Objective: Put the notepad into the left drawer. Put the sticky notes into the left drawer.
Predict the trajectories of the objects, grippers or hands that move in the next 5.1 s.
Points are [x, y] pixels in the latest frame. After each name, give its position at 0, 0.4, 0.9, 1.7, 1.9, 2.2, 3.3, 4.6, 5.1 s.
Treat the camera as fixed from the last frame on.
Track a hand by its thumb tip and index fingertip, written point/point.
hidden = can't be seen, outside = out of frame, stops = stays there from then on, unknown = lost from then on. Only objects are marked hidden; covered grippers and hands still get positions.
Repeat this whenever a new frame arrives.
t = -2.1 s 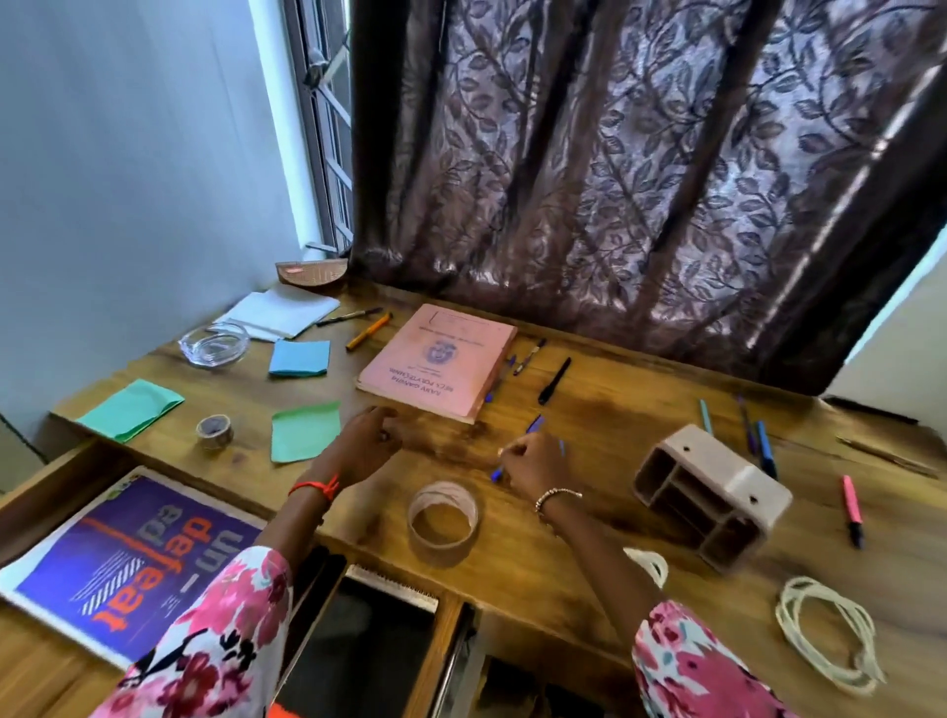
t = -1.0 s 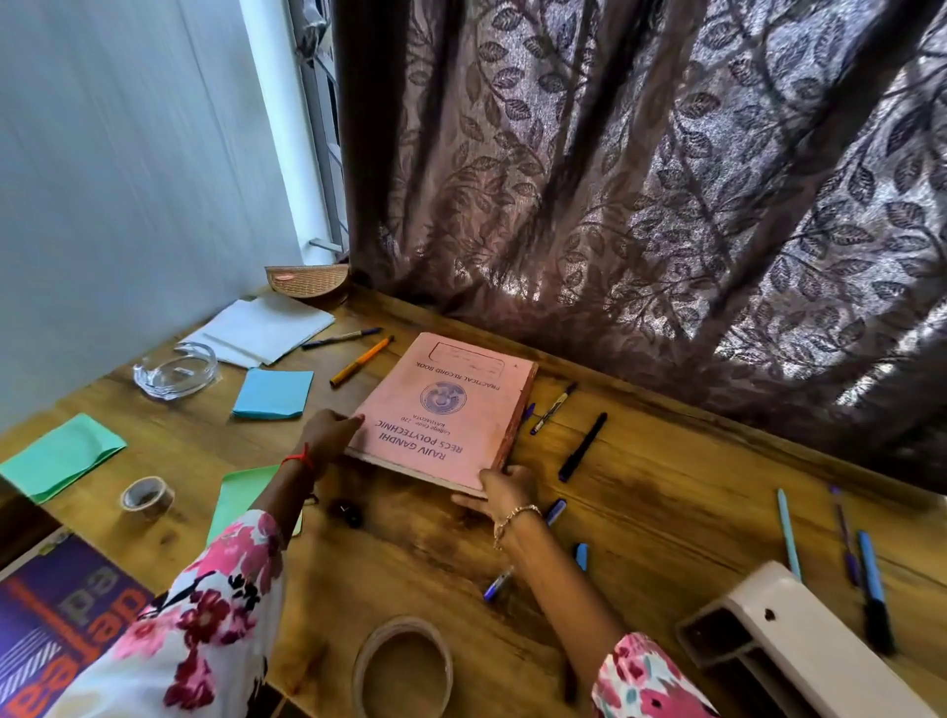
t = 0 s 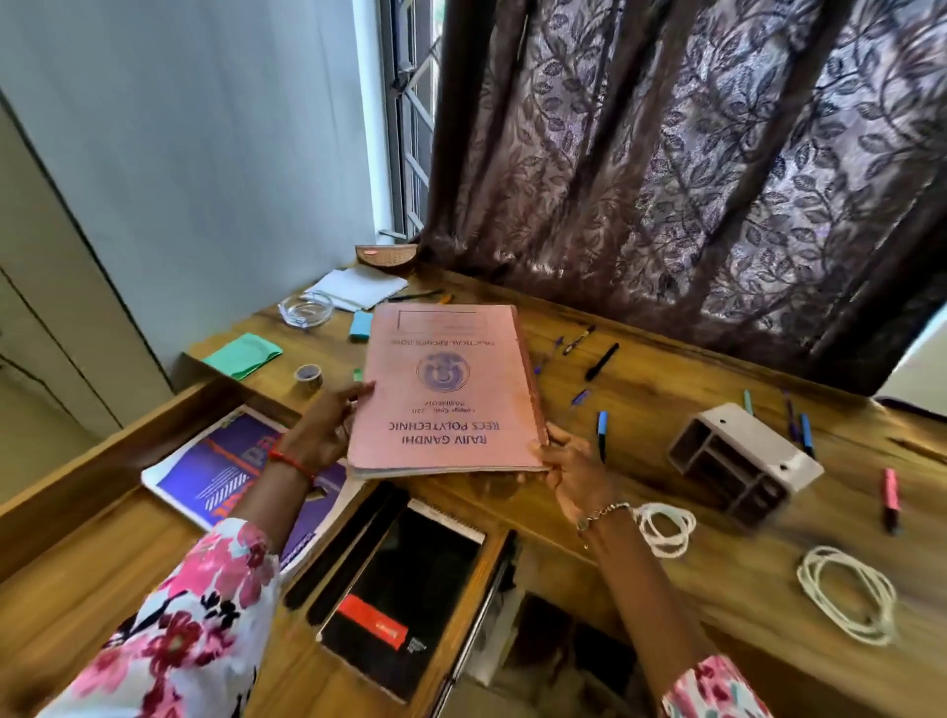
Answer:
pink record book: [445, 388] [394, 554] [288, 714] [132, 666] [120, 640] [106, 643] [126, 632] stops
left hand: [376, 385]/[389, 393] [302, 482]/[303, 476] outside/[156, 665] outside outside outside [15, 592]/[33, 576] [179, 385]/[188, 351] [202, 376]/[209, 350]
right hand: [523, 449]/[516, 422] [523, 557]/[517, 544] outside outside/[240, 657] [176, 685]/[233, 625] [155, 687]/[198, 643] [149, 663]/[167, 649] [225, 379]/[223, 392] [225, 374]/[232, 383]

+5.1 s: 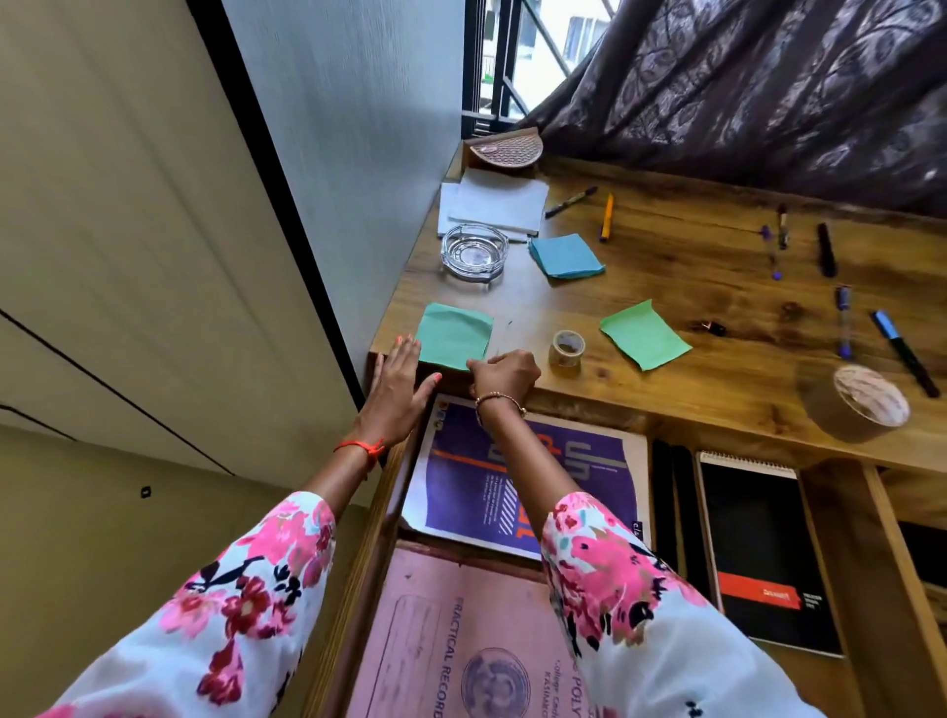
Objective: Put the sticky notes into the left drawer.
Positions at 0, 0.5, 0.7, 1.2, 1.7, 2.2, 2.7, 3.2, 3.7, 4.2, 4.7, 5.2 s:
mint green sticky notes: [453, 336] [471, 354] [492, 383] [663, 598] [670, 671] [664, 663] stops
light green sticky notes: [644, 335] [644, 335] [644, 335] [644, 335] [644, 335] [644, 335] [644, 335] [642, 344] [692, 534] outside outside outside
left hand: [435, 372]/[412, 333] [449, 388]/[433, 354] [468, 417]/[449, 373] [620, 626]/[612, 539] [654, 689]/[661, 605] [612, 555]/[596, 484] [535, 383]/[529, 339] [532, 382]/[527, 340] [566, 445]/[534, 395] outside/[695, 697] outside [629, 611]/[616, 536]
right hand: [461, 362]/[473, 371] [489, 383]/[494, 385] [521, 416]/[536, 410] [708, 658]/[711, 638] outside [751, 630]/[746, 640] [669, 369]/[690, 356] [661, 362]/[683, 351] [739, 545]/[735, 530] outside outside [729, 683]/[759, 678]

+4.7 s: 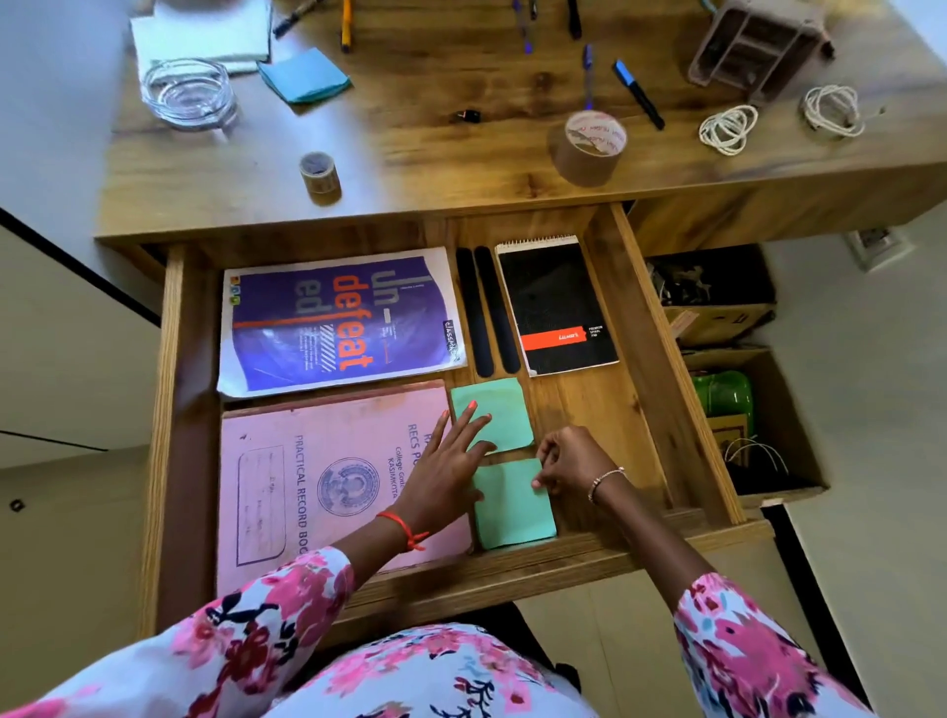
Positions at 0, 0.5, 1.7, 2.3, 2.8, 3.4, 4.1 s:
blue sticky notes: [305, 76] [305, 76] [290, 69] [384, 97] [567, 369] [567, 406] [569, 410]
left hand: [470, 505]/[485, 454] [422, 377]/[399, 324] [266, 209]/[232, 158] [253, 205]/[212, 156] [428, 371]/[405, 319] [435, 409]/[419, 352] [433, 295]/[422, 222]
right hand: [534, 476]/[538, 467] [520, 401]/[539, 388] [302, 72]/[299, 73] [412, 127]/[406, 120] [578, 417]/[577, 414] [562, 434]/[559, 431] [582, 216]/[611, 165]

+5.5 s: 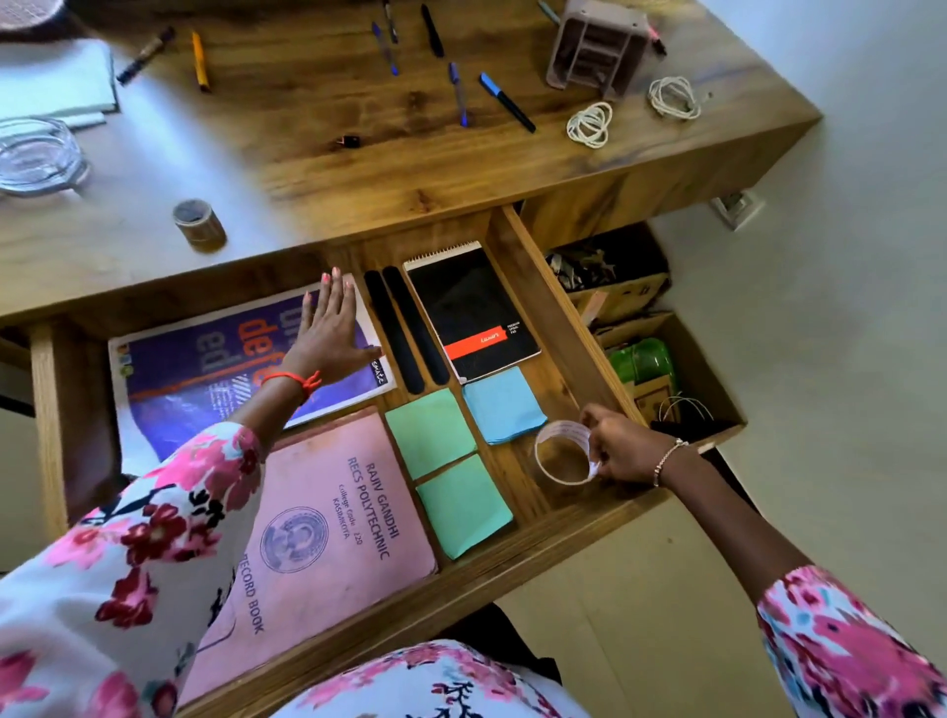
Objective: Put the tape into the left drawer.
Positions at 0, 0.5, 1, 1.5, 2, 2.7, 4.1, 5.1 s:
large brown tape roll: [565, 453] [556, 476] stops
small tape roll: [198, 224] [198, 224] [198, 224] [198, 224] [206, 230] [535, 355] hidden [548, 367]
small black sharpener: [349, 141] [349, 141] [349, 141] [349, 141] [349, 141] [349, 141] [355, 152] [583, 414]
left hand: [382, 346]/[345, 277] [382, 362]/[348, 294] [326, 353]/[289, 286] [197, 327]/[145, 255] [196, 331]/[132, 250] [281, 303]/[204, 241] [242, 254]/[232, 213] [275, 298]/[248, 243]
right hand: [596, 461]/[586, 454] [587, 484]/[576, 476] [526, 388]/[514, 386] [306, 250]/[297, 234] [221, 236]/[188, 220] [540, 356]/[529, 339] [355, 155]/[351, 150] [585, 412]/[584, 409]

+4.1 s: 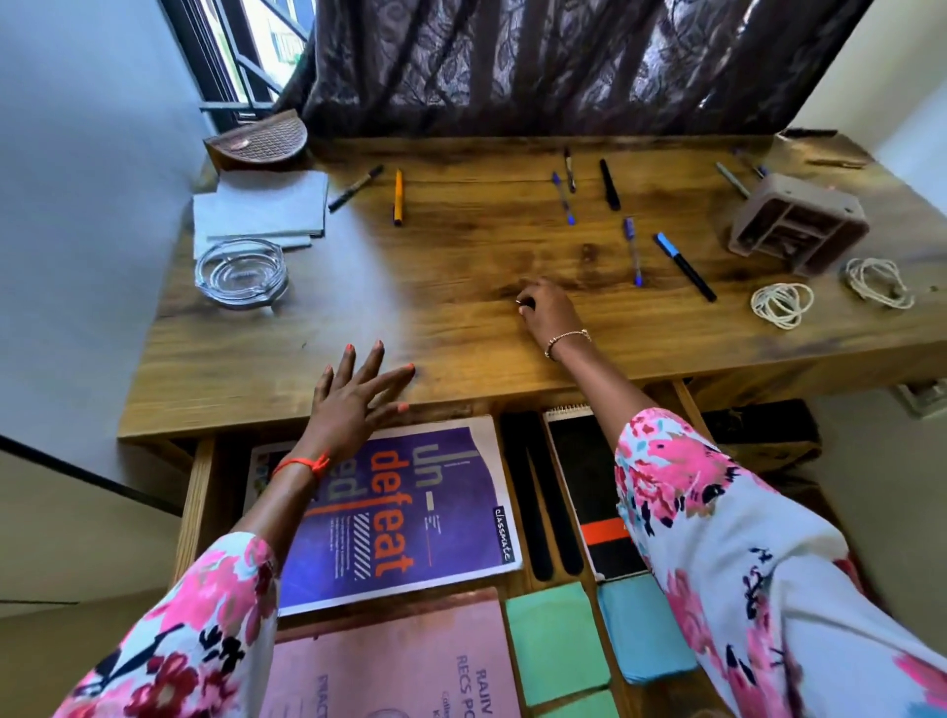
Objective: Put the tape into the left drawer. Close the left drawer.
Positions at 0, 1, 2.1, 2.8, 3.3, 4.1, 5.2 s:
small black sharpener: [525, 302] [767, 688] hidden [747, 707] [747, 707] [747, 707] hidden
wooden drawer: [466, 570] [466, 570] [466, 570] [466, 570] [489, 601] [477, 536] [463, 457]
left hand: [404, 399]/[403, 354] [427, 455]/[413, 391] [447, 688]/[418, 582] outside outside outside/[448, 717] [445, 477]/[429, 407]
right hand: [527, 307]/[522, 299] [776, 694]/[769, 681] [671, 709]/[676, 678] outside outside outside/[514, 681] [452, 480]/[473, 399]

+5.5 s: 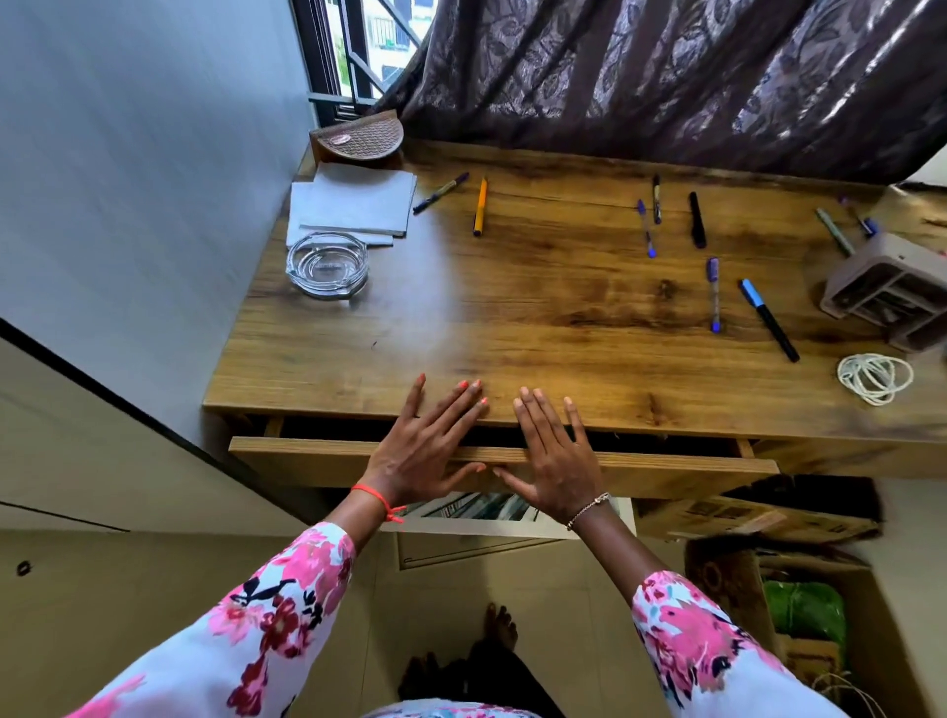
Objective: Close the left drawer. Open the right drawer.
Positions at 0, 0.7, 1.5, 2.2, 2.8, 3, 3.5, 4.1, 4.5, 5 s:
wooden drawer: [500, 463] [499, 449] [485, 439] [470, 432] stops
wooden drawer: [855, 457] [855, 457] [855, 457] [855, 457] [855, 457] [855, 457] [855, 457] [855, 457] [886, 461] [883, 461]
left hand: [483, 458]/[479, 393] [482, 428]/[481, 390] [471, 429]/[477, 399] [571, 510]/[577, 463] [817, 570]/[830, 519] [886, 569]/[895, 509] outside/[944, 476] [854, 486]/[866, 491] [829, 470]/[843, 465] [843, 474]/[852, 471]
right hand: [493, 459]/[524, 398] [503, 433]/[517, 392] [517, 464]/[516, 401] [656, 561]/[654, 525] [935, 627]/[931, 568] outside outside [934, 488]/[917, 491] [912, 473]/[934, 467] [915, 486]/[942, 481]

